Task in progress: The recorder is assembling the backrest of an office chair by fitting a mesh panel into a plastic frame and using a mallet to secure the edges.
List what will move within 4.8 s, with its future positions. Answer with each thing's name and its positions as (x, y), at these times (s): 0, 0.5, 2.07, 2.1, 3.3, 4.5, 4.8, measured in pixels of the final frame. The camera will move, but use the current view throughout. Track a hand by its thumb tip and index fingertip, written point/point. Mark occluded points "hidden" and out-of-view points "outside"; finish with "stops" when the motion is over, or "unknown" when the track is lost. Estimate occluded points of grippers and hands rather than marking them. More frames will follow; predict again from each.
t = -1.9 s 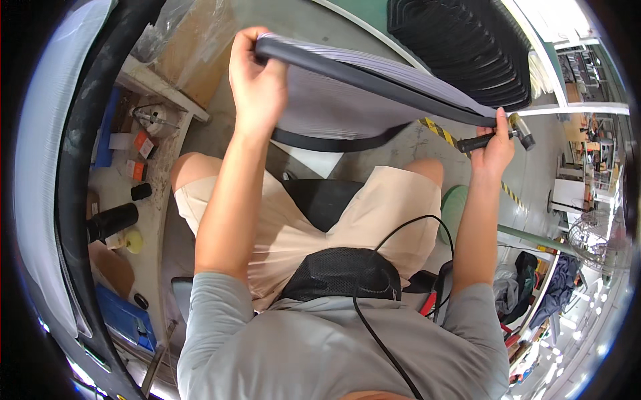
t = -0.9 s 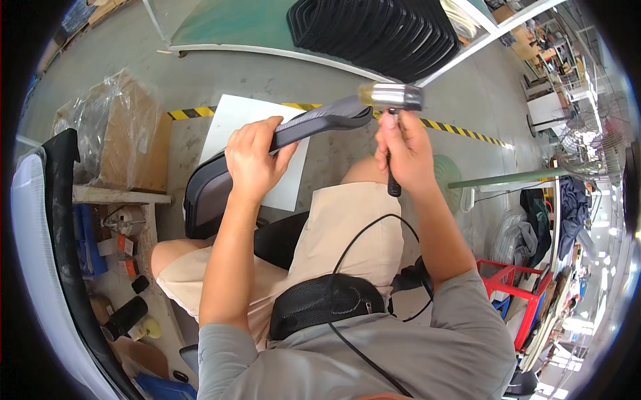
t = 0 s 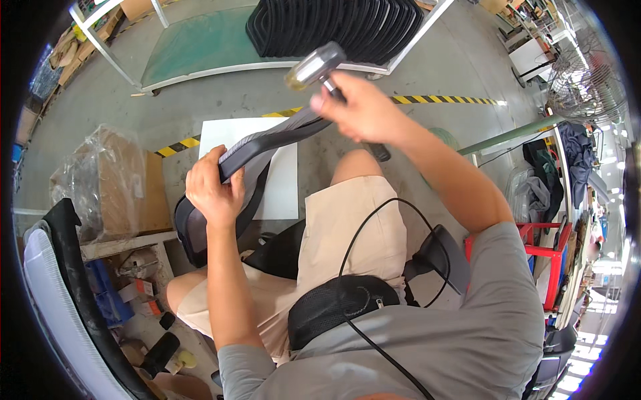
gray mesh chair backrest with black frame: (245, 170) (240, 181) (254, 149) (256, 147) (265, 148) (197, 203) (223, 168)
mallet with black handle: (335, 90) (289, 120) (390, 81) (393, 80) (399, 97) (148, 197) (157, 284)
left hand: (238, 162)/(221, 147) (254, 152)/(242, 125) (210, 207)/(195, 198) (206, 212)/(193, 203) (200, 203)/(192, 199) (183, 212)/(171, 207) (182, 205)/(173, 209)
right hand: (312, 102)/(332, 109) (278, 149)/(285, 131) (372, 66)/(374, 66) (374, 63)/(376, 64) (385, 75)/(383, 77) (161, 208)/(152, 194) (165, 285)/(155, 281)

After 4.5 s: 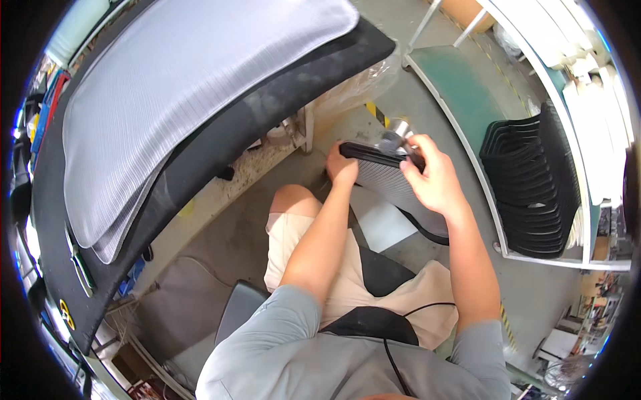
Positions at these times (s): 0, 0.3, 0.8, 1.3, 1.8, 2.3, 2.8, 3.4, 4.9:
gray mesh chair backrest with black frame: (389, 182) (413, 186) (390, 190) (416, 193) (410, 186) (405, 193) (403, 187) (402, 193) (400, 181)
mallet with black handle: (404, 145) (281, 164) (264, 170) (253, 174) (412, 163) (589, 224) (583, 220) hidden hidden
left hand: (349, 158)/(344, 143) (354, 156)/(343, 146) (345, 174)/(339, 156) (346, 175)/(339, 156) (333, 166)/(335, 148) (355, 175)/(357, 152) (360, 166)/(361, 142) (411, 179)/(386, 170) (444, 208)/(438, 207)
right hand: (404, 165)/(410, 149) (291, 177)/(282, 161) (253, 192)/(253, 193) (252, 191)/(253, 191) (429, 196)/(425, 179) (585, 225)/(581, 224) (577, 228)/(569, 226) (415, 172)/(412, 188) (444, 214)/(439, 210)

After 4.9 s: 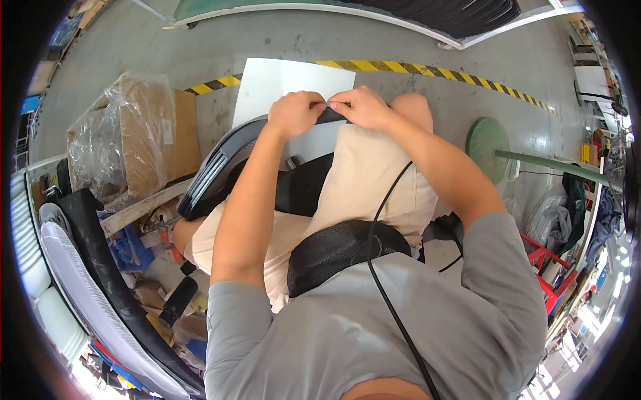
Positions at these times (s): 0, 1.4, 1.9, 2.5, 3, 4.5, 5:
gray mesh chair backrest with black frame: (255, 140) (282, 131) (275, 132) (271, 136) (267, 137) (269, 139) (259, 142)
left hand: (322, 106)/(320, 107) (276, 115)/(276, 113) (277, 118)/(280, 115) (256, 116)/(255, 120) (254, 121)/(256, 120) (238, 137)/(240, 127) (222, 148)/(223, 145)
right hand: (333, 107)/(328, 104) (294, 119)/(308, 107) (287, 117)/(289, 113) (263, 115)/(273, 121) (264, 119)/(268, 120) (248, 141)/(240, 113) (226, 139)/(237, 140)

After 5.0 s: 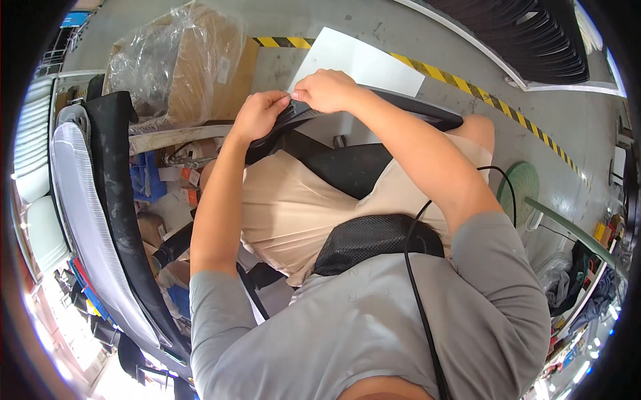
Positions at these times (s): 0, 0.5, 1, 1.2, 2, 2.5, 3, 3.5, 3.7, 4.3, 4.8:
gray mesh chair backrest with black frame: (325, 108) (341, 108) (323, 104) (321, 104) (352, 104) (353, 112) (350, 102) (340, 102) (336, 106) (319, 108) (327, 105)
mallet with black handle: hidden hidden hidden hidden hidden hidden hidden (564, 70) (462, 81) (277, 103) (249, 118)
left hand: (286, 101)/(286, 99) (283, 109)/(288, 98) (265, 111)/(268, 105) (267, 111)/(269, 106) (278, 124)/(274, 100) (297, 122)/(295, 90) (315, 111)/(310, 78) (307, 100)/(294, 93) (273, 107)/(267, 119) (260, 115)/(260, 117) (244, 120)/(253, 128)
right hand: (294, 93)/(303, 99) (297, 120)/(298, 96) (278, 102)/(286, 102) (278, 106)/(280, 107) (299, 111)/(288, 94) (333, 104)/(327, 86) unknown

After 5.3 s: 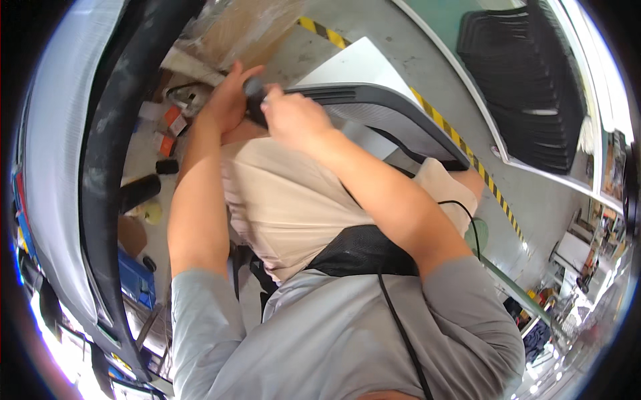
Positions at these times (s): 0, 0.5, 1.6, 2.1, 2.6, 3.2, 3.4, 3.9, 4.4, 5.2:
gray mesh chair backrest with black frame: (366, 112) (363, 110) (362, 109) (365, 107) (371, 109) (363, 108) (365, 107) (365, 107) (369, 108) (314, 102)
mallet with black handle: (263, 97) (406, 89) (411, 95) (418, 104) (444, 118) (453, 145) (456, 150) (460, 161) (473, 168) (127, 13)
left hand: (240, 60)/(268, 70) (276, 86)/(273, 93) (269, 86)/(265, 91) (271, 85)/(267, 92) (271, 86)/(267, 92) (259, 84)/(253, 87) (261, 84)/(256, 87) (262, 83)/(254, 89) (266, 83)/(258, 86) (287, 112)/(284, 86)
right hand: (266, 108)/(275, 101) (386, 95)/(392, 102) (391, 96)/(396, 101) (403, 98)/(407, 103) (420, 114)/(422, 121) (440, 135)/(438, 143) (446, 138)/(444, 144) (452, 147)/(450, 155) (464, 155)/(456, 158) (160, 36)/(148, 3)

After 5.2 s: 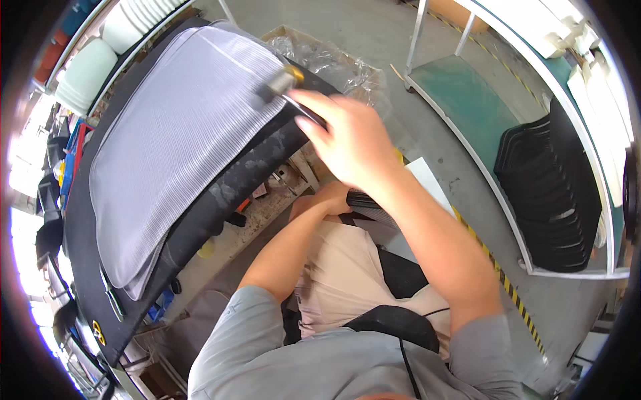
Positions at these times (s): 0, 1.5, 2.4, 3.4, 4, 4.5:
gray mesh chair backrest with black frame: (376, 207) (452, 217) (463, 219) (424, 211) (428, 225) (424, 226)
mallet with black handle: (293, 100) (243, 83) stops
left hand: (354, 210)/(356, 188) (355, 172)/(372, 156) (443, 211)/(446, 176) (356, 191)/(359, 179) (421, 212)/(395, 205) (421, 193)/(404, 199)
right hand: (306, 127)/(302, 97) (524, 218)/(529, 208) (508, 253)/(526, 238) (473, 253)/(484, 241) (448, 243)/(460, 237) (429, 196)/(426, 213)

